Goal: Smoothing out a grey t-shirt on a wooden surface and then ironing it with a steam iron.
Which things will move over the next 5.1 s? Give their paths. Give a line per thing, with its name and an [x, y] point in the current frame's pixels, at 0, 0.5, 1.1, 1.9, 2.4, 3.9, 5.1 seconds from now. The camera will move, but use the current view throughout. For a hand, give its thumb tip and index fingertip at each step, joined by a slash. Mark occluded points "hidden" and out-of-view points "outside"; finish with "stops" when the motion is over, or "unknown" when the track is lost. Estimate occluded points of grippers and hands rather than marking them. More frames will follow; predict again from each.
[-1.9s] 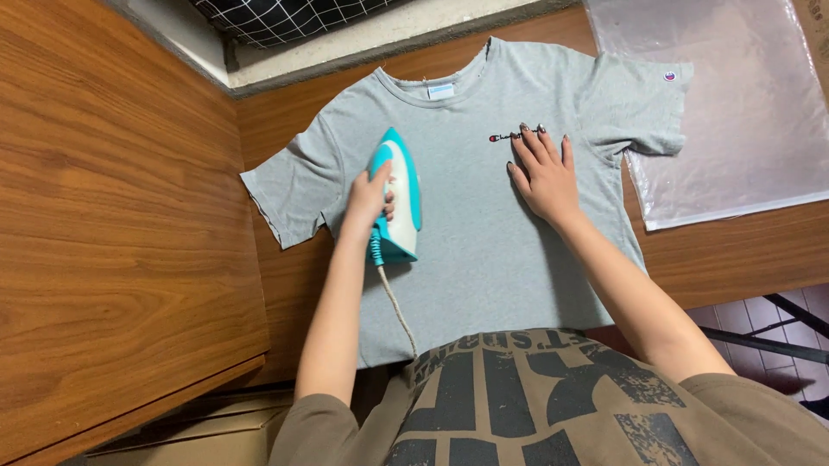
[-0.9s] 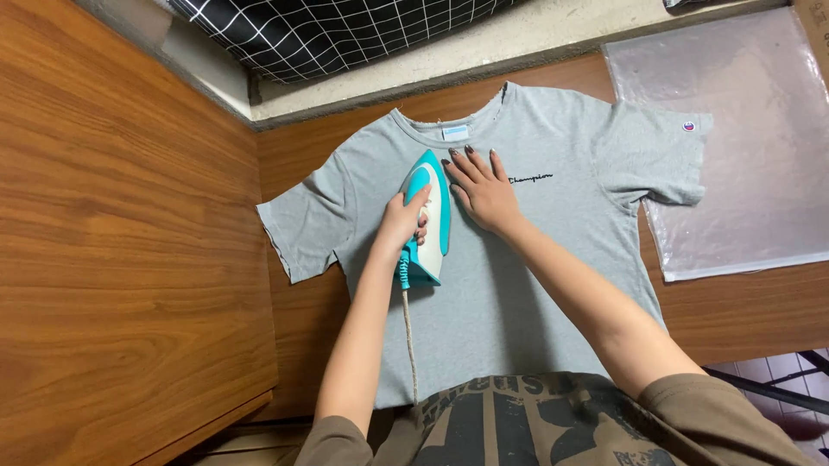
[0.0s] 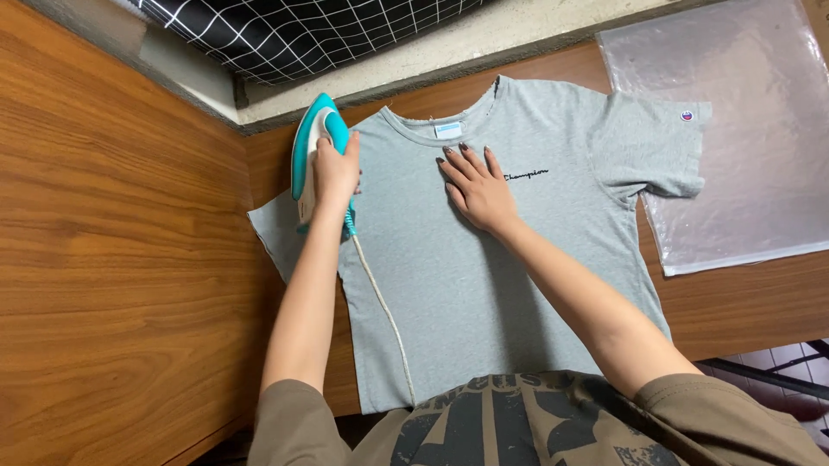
teal and white steam iron: [321, 162] [402, 212] [369, 174] [398, 209] [382, 195] [391, 180] [377, 201]
left hand: [356, 134]/[345, 150] [406, 176]/[402, 196] [358, 131]/[364, 153] [384, 164]/[393, 186] [364, 152]/[377, 172] [383, 135]/[390, 158] [362, 156]/[372, 176]

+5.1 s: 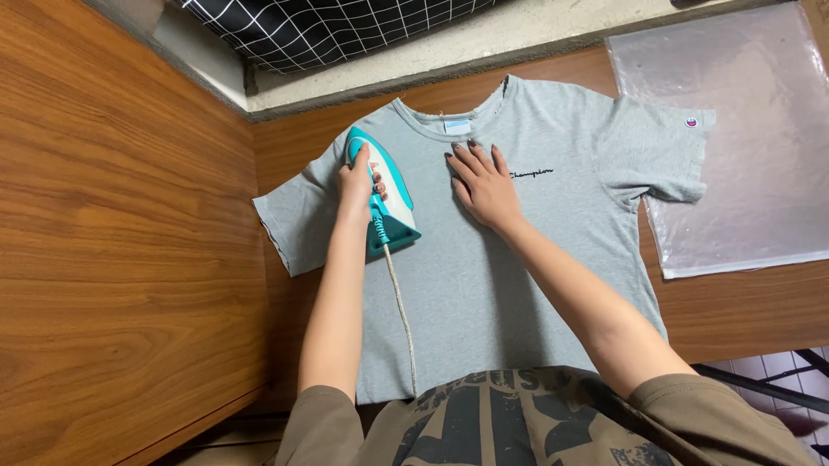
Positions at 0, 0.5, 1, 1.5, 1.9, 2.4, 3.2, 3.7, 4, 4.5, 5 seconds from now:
teal and white steam iron: [380, 192] [392, 183] [380, 190] [371, 211] [450, 243] [393, 278] [445, 304] [446, 323] [380, 346] [345, 357] [484, 360]
left hand: [367, 145]/[375, 167] [382, 140]/[389, 162] [365, 145]/[373, 167] [375, 170]/[374, 188] [463, 205]/[459, 221] [389, 247]/[393, 262] [459, 277]/[452, 287] [453, 294]/[452, 306] [372, 316]/[379, 331] [354, 332]/[353, 341] [511, 341]/[493, 339]
right hand: [454, 179]/[448, 158] [453, 179]/[448, 158] [452, 180]/[447, 158] [453, 181]/[447, 158] [487, 202]/[478, 179] [511, 241]/[512, 214] [518, 240]/[518, 216] [534, 287]/[536, 260] [535, 291]/[535, 263] [536, 289]/[536, 262] [552, 320]/[557, 292]

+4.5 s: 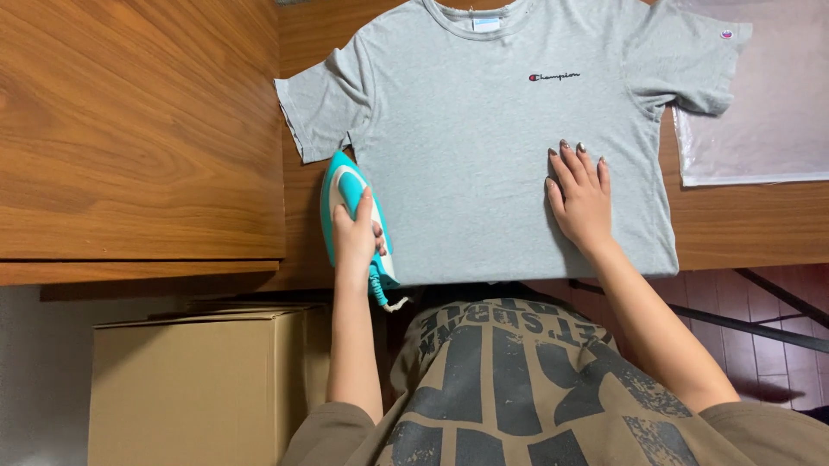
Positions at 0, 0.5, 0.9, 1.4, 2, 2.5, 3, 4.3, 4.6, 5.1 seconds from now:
teal and white steam iron: [356, 220] [490, 238] [422, 254] [377, 258] [480, 229] [471, 235] [576, 242] [575, 199] [649, 176] [514, 214]
left hand: [368, 193]/[364, 211] [520, 214]/[501, 224] [428, 232]/[426, 247] [380, 230]/[381, 247] [490, 189]/[493, 214] [411, 215]/[397, 193] [412, 216]/[394, 190] [410, 220]/[393, 194] [411, 220]/[394, 195] [408, 168]/[395, 143]
right hand: [548, 182]/[550, 155] [559, 211]/[568, 184] [560, 212]/[568, 184] [560, 212]/[567, 185] [521, 218]/[512, 198] [458, 231]/[465, 184] [570, 237]/[576, 202] [574, 178]/[585, 149] [663, 144]/[680, 121] [502, 197]/[503, 162]

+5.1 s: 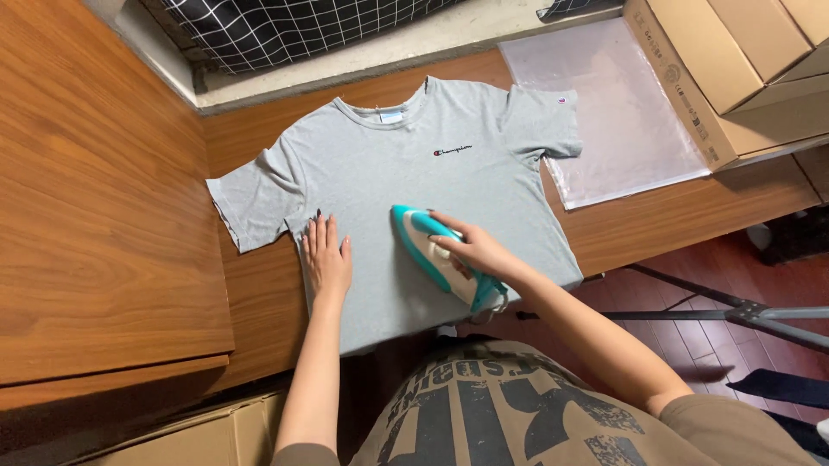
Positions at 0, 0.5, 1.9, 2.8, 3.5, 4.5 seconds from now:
teal and white steam iron: [447, 256] [497, 177] [507, 134] [472, 128] [527, 132] [520, 144]
right hand: [434, 244]/[428, 216] [489, 153]/[492, 134] [506, 96]/[512, 84] [468, 88]/[476, 79] [534, 92]/[543, 85] [515, 116]/[520, 102]

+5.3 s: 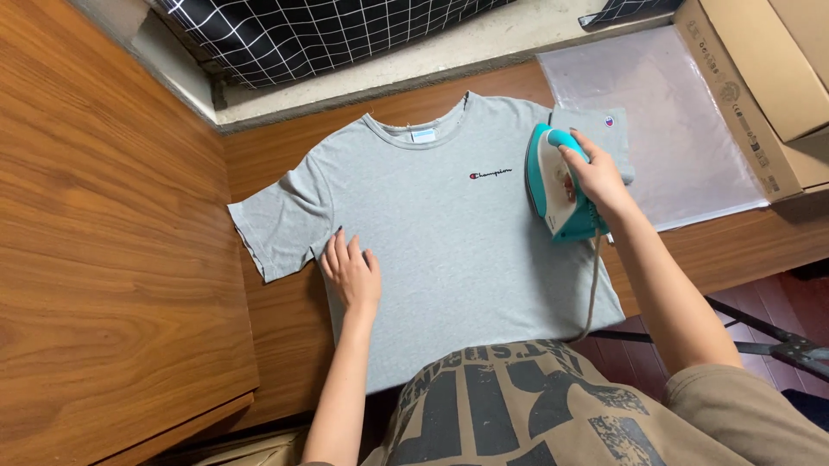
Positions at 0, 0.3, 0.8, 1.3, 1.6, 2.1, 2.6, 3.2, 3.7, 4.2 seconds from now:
teal and white steam iron: [562, 184] [550, 181] [519, 151] [491, 120] [489, 113] [561, 140] [577, 119] [508, 178] [566, 181] [498, 250]
left hand: [368, 252]/[356, 237] [385, 197]/[374, 172] [387, 161]/[367, 139] [370, 150]/[347, 129] [368, 146]/[345, 127] [367, 145]/[342, 127] [368, 145]/[344, 125] [366, 145]/[343, 126] [380, 158]/[353, 138] [401, 274]/[376, 252]
right hand: [559, 146]/[568, 131] [549, 145]/[558, 128] [520, 118]/[523, 104] [488, 87]/[493, 72] [482, 81]/[490, 68] [572, 104]/[578, 92] [555, 99]/[574, 79] [509, 162]/[511, 140] [549, 167]/[563, 141] [496, 236]/[491, 212]

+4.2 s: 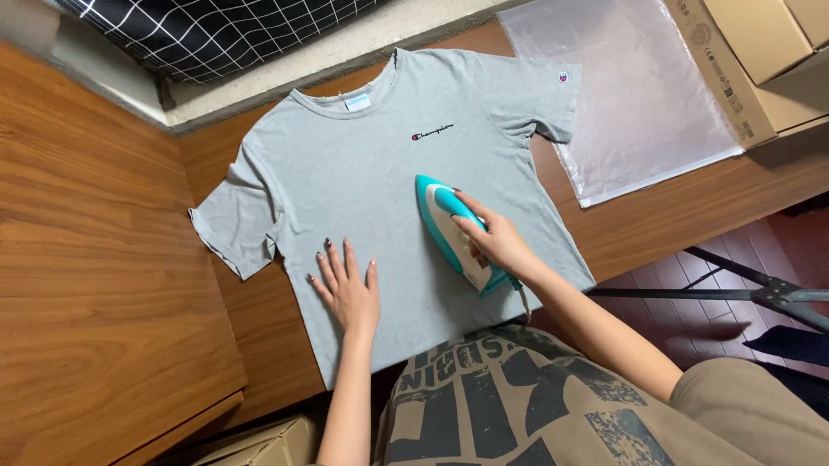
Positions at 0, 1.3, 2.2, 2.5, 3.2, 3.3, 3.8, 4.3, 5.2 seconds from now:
teal and white steam iron: [462, 234] [545, 288] [420, 347] [407, 328] [534, 287] [493, 306] [388, 407] [362, 309] [350, 276]
left hand: [374, 265]/[347, 245] [359, 287]/[331, 270] [342, 339]/[315, 324] [339, 342]/[314, 327] [337, 343]/[315, 326] [328, 350]/[311, 331] [321, 388]/[296, 373] stops
right hand: [458, 221]/[454, 195] [553, 274]/[555, 244] [405, 350]/[393, 317] [394, 324]/[386, 293] [502, 278]/[518, 239] [483, 297]/[486, 260] [372, 410]/[353, 378] [340, 299]/[319, 278] [325, 259]/[311, 240]

